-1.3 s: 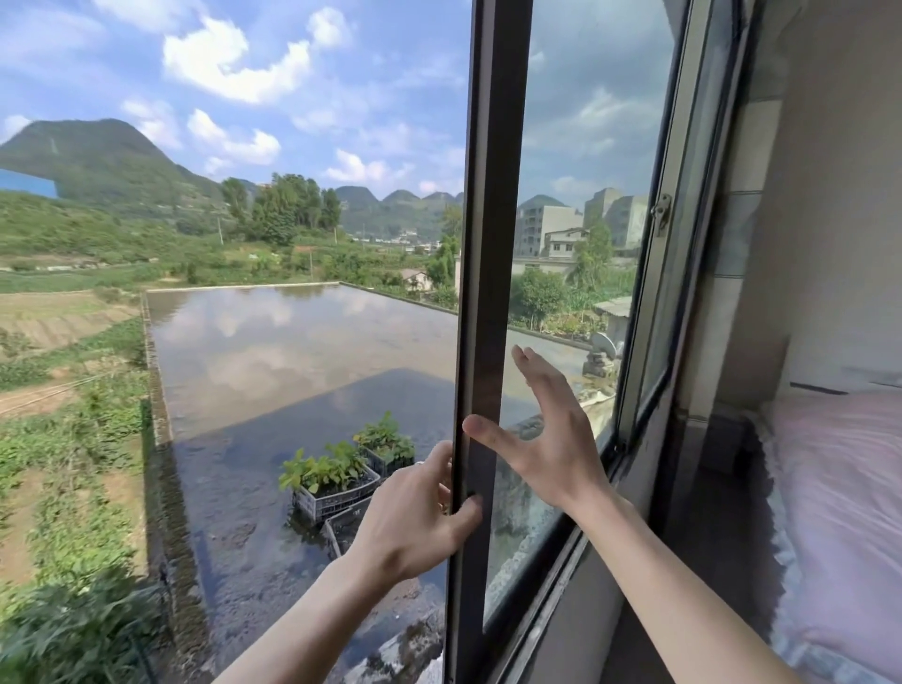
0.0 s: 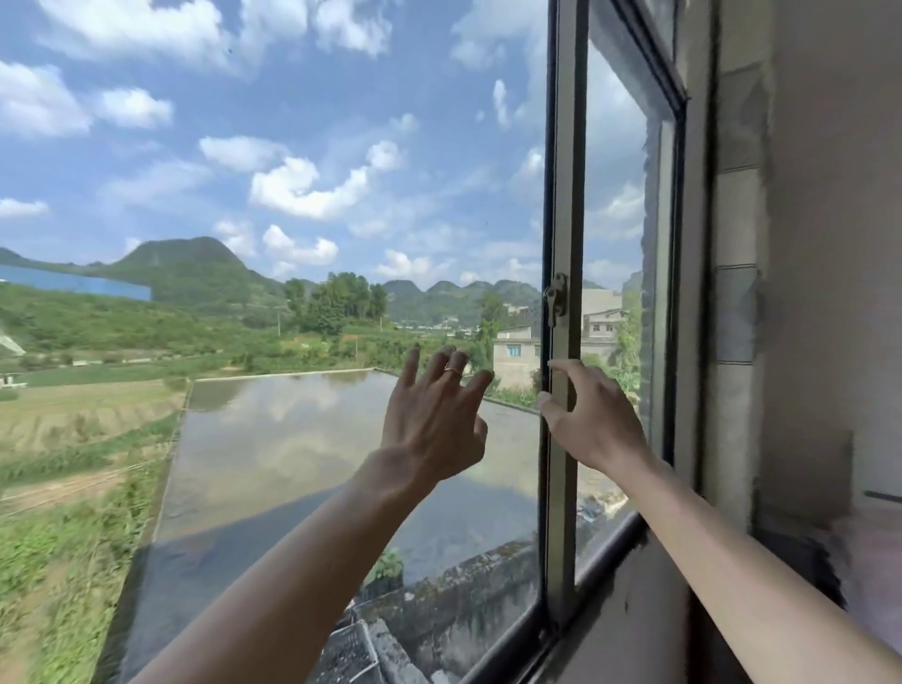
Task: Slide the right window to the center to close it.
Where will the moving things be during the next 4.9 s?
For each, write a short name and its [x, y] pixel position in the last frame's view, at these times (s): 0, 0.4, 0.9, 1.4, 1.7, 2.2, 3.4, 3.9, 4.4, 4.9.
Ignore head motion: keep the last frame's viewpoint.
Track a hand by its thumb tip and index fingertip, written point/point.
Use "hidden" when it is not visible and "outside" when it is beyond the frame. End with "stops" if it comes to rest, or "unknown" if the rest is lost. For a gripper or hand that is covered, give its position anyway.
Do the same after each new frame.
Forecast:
dark-framed sliding window pane: [338, 310] [375, 315] [375, 315] [375, 315] [375, 315] [375, 315] [375, 315] [402, 364] [429, 372] [474, 360]
left hand: [482, 407]/[489, 360] [503, 366]/[510, 319] [489, 369]/[494, 323] [491, 369]/[496, 323] [489, 370]/[495, 322] [488, 372]/[493, 324] outside outside outside [14, 665]/[90, 628]
right hand: [542, 392]/[550, 360] [559, 326]/[576, 294] [553, 331]/[554, 298] [581, 306]/[558, 286] [572, 284]/[573, 269] [565, 289]/[570, 282] outside outside outside outside

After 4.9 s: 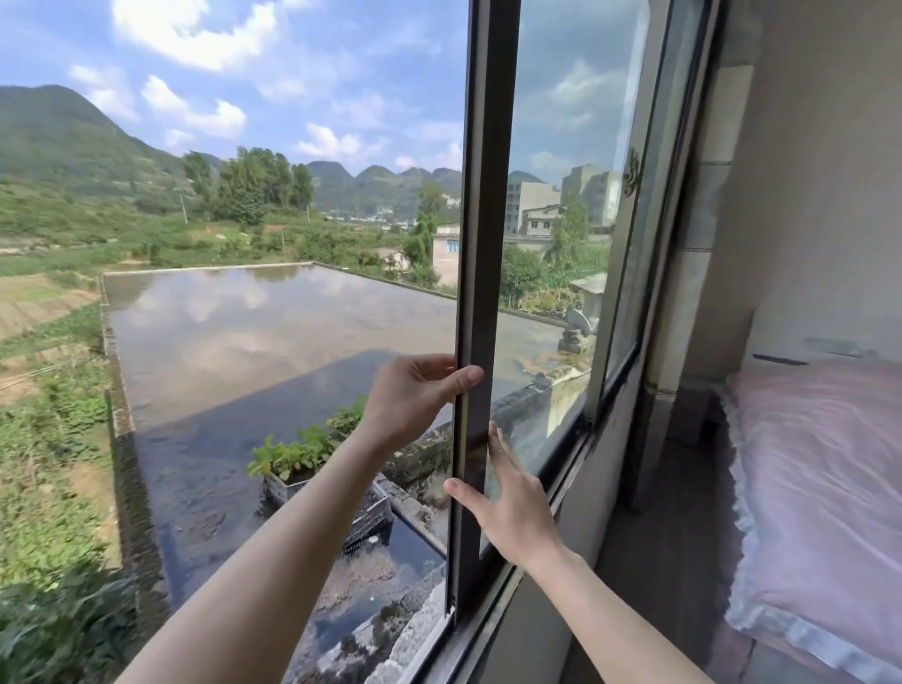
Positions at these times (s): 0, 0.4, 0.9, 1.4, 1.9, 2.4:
dark-framed sliding window pane: [557, 233] [573, 238] [585, 226] [597, 230] [602, 225] [609, 234]
left hand: [481, 372]/[475, 368] [541, 333]/[530, 332] [574, 319]/[569, 313] [599, 302]/[580, 302] [608, 299]/[587, 298] [607, 298]/[597, 293]
right hand: [446, 478]/[476, 415] [508, 419]/[528, 378] [554, 379]/[563, 359] [575, 353]/[622, 322] [588, 344]/[618, 314] [593, 338]/[615, 318]

